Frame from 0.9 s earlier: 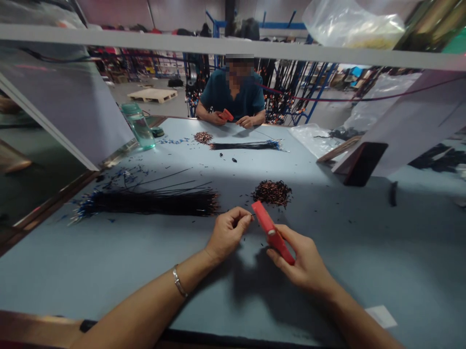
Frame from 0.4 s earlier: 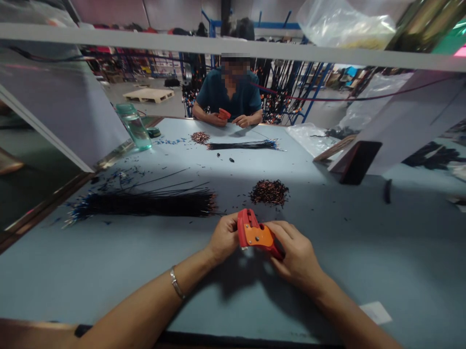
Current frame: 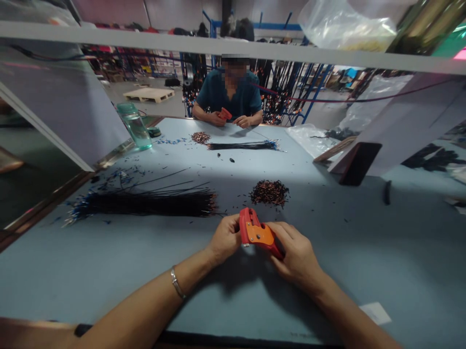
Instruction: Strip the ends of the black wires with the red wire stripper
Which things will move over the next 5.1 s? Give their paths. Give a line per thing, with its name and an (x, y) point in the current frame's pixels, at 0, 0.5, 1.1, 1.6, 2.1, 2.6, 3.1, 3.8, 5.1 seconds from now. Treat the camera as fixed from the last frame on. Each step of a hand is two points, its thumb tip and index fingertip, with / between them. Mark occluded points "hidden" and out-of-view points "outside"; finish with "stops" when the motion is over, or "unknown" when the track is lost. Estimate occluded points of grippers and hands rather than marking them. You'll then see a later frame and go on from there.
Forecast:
red and orange wire stripper: (260, 235) (261, 235) (262, 234) (263, 232) (268, 231) (265, 230) (302, 207) (280, 220) (261, 235)
single thin black wire: (221, 214) (222, 215) (222, 217) (222, 216) (221, 213) (220, 206) (221, 205) (212, 201) (213, 200)
left hand: (264, 230)/(260, 231) (265, 233)/(263, 233) (267, 238)/(262, 235) (260, 225)/(259, 226) (249, 217)/(254, 219) (243, 213)/(249, 214) (243, 211)/(246, 212) (230, 203)/(233, 205) (230, 202)/(232, 205)
right hand: (269, 246)/(263, 227) (273, 245)/(264, 232) (276, 243)/(267, 238) (275, 242)/(267, 230) (275, 241)/(266, 222) (281, 230)/(271, 214) (288, 224)/(289, 209) (282, 244)/(271, 226) (282, 235)/(271, 221)

